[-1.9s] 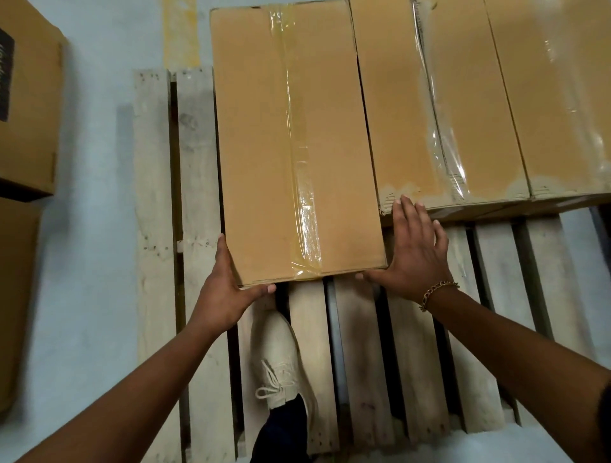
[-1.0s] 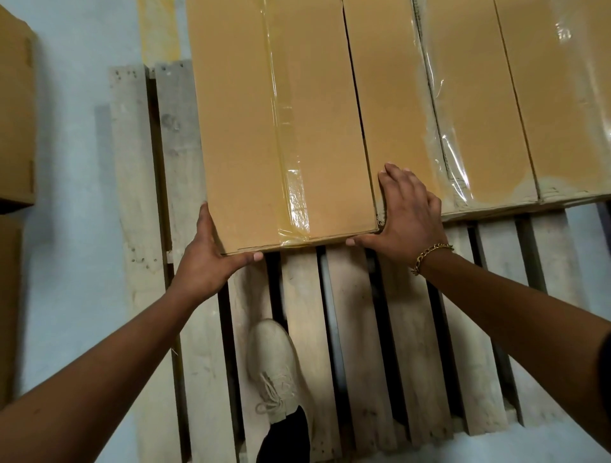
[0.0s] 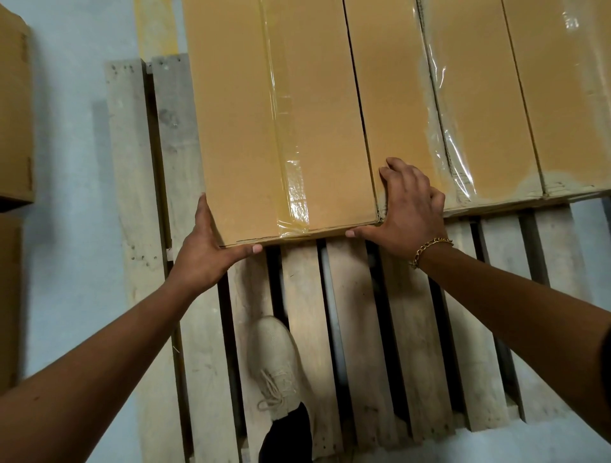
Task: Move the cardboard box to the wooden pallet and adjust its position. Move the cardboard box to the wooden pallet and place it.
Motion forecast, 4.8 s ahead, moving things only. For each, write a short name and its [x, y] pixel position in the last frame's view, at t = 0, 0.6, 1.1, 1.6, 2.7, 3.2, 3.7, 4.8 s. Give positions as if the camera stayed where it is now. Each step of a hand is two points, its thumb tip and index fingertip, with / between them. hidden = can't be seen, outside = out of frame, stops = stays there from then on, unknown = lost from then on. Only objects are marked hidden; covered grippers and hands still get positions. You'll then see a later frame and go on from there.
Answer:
cardboard box with yellowish tape: [281, 110] [302, 100] stops
left hand: [259, 246]/[210, 190] [131, 236]/[57, 160] unknown
right hand: [350, 230]/[384, 167] [364, 228]/[403, 127] unknown

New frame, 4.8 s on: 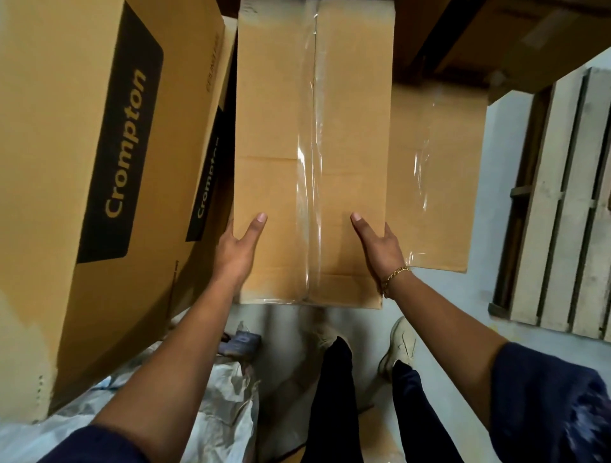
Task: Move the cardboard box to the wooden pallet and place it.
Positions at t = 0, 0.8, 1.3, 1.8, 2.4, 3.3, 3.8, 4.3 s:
Crompton cardboard box with clear tape: [312, 158] [374, 196] [603, 296] outside outside outside [598, 157] [597, 154]
left hand: [261, 214]/[232, 215] [375, 276]/[301, 238] outside outside outside outside outside/[604, 173] outside/[595, 174]
right hand: [355, 212]/[369, 215] [538, 291]/[499, 249] outside unknown

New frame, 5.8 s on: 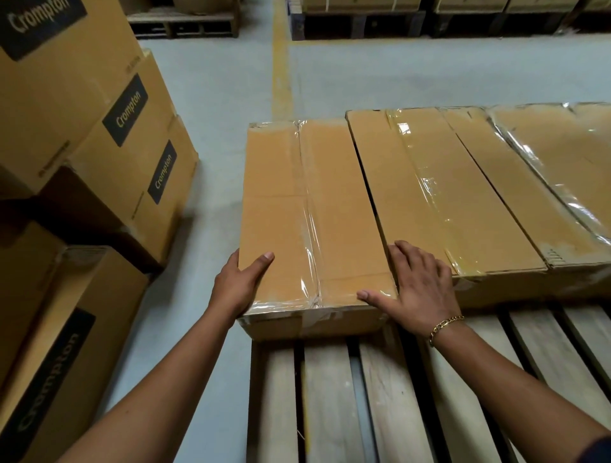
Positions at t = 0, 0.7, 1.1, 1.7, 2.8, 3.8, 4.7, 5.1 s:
Crompton cardboard box with clear tape: [310, 220] [312, 208] [318, 205] [323, 200] [313, 200] stops
left hand: [268, 249]/[251, 249] [258, 236]/[246, 240] [234, 271]/[250, 280] [244, 291]/[262, 298] [252, 253]/[251, 245] [239, 284]/[258, 285] [260, 239]/[244, 232] [260, 240]/[246, 235]
right hand: [362, 287]/[392, 247] [357, 269]/[395, 230] [360, 266]/[394, 234] [347, 282]/[389, 237] [341, 279]/[376, 230] [338, 280]/[373, 232] [361, 288]/[388, 225] [362, 289]/[389, 224]

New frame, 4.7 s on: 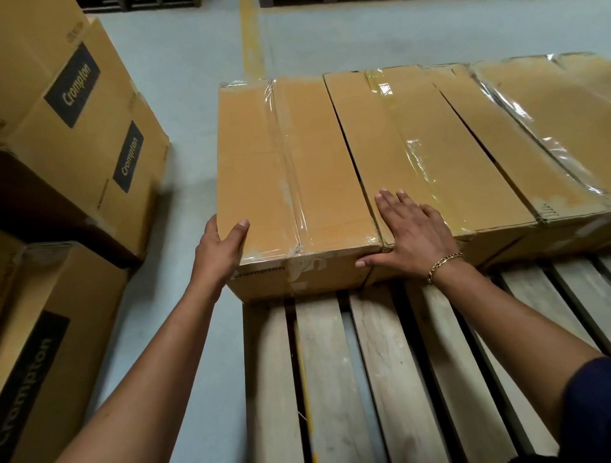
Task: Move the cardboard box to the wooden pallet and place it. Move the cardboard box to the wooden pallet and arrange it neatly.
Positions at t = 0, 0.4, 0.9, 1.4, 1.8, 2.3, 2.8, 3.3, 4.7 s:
right hand: [354, 260]/[378, 191] [355, 261]/[378, 191] [359, 262]/[382, 189] outside unknown

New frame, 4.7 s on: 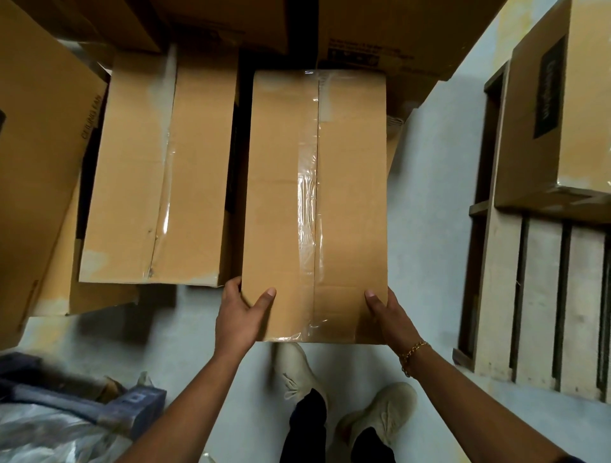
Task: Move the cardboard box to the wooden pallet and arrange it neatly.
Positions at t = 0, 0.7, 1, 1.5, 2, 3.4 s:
Crompton cardboard box with clear tape: [315, 205] [321, 214] [340, 255] [432, 335] [563, 454] [606, 355]
left hand: [271, 289]/[247, 278] [275, 294]/[265, 291] [295, 352]/[281, 341] outside/[366, 433] outside outside/[568, 410]
right hand: [367, 286]/[373, 280] [374, 290]/[374, 284] [414, 346]/[411, 329] outside/[539, 447] outside outside

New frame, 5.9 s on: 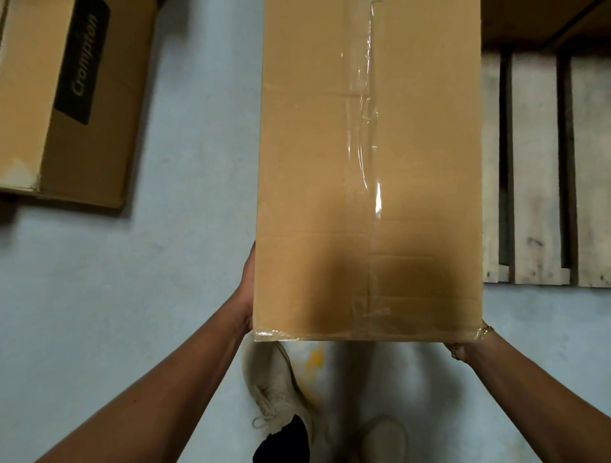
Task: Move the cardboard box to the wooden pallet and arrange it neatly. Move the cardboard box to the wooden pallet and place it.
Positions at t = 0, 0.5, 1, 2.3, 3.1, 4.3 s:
Crompton cardboard box with clear tape: hidden hidden [366, 140] [382, 157] stops

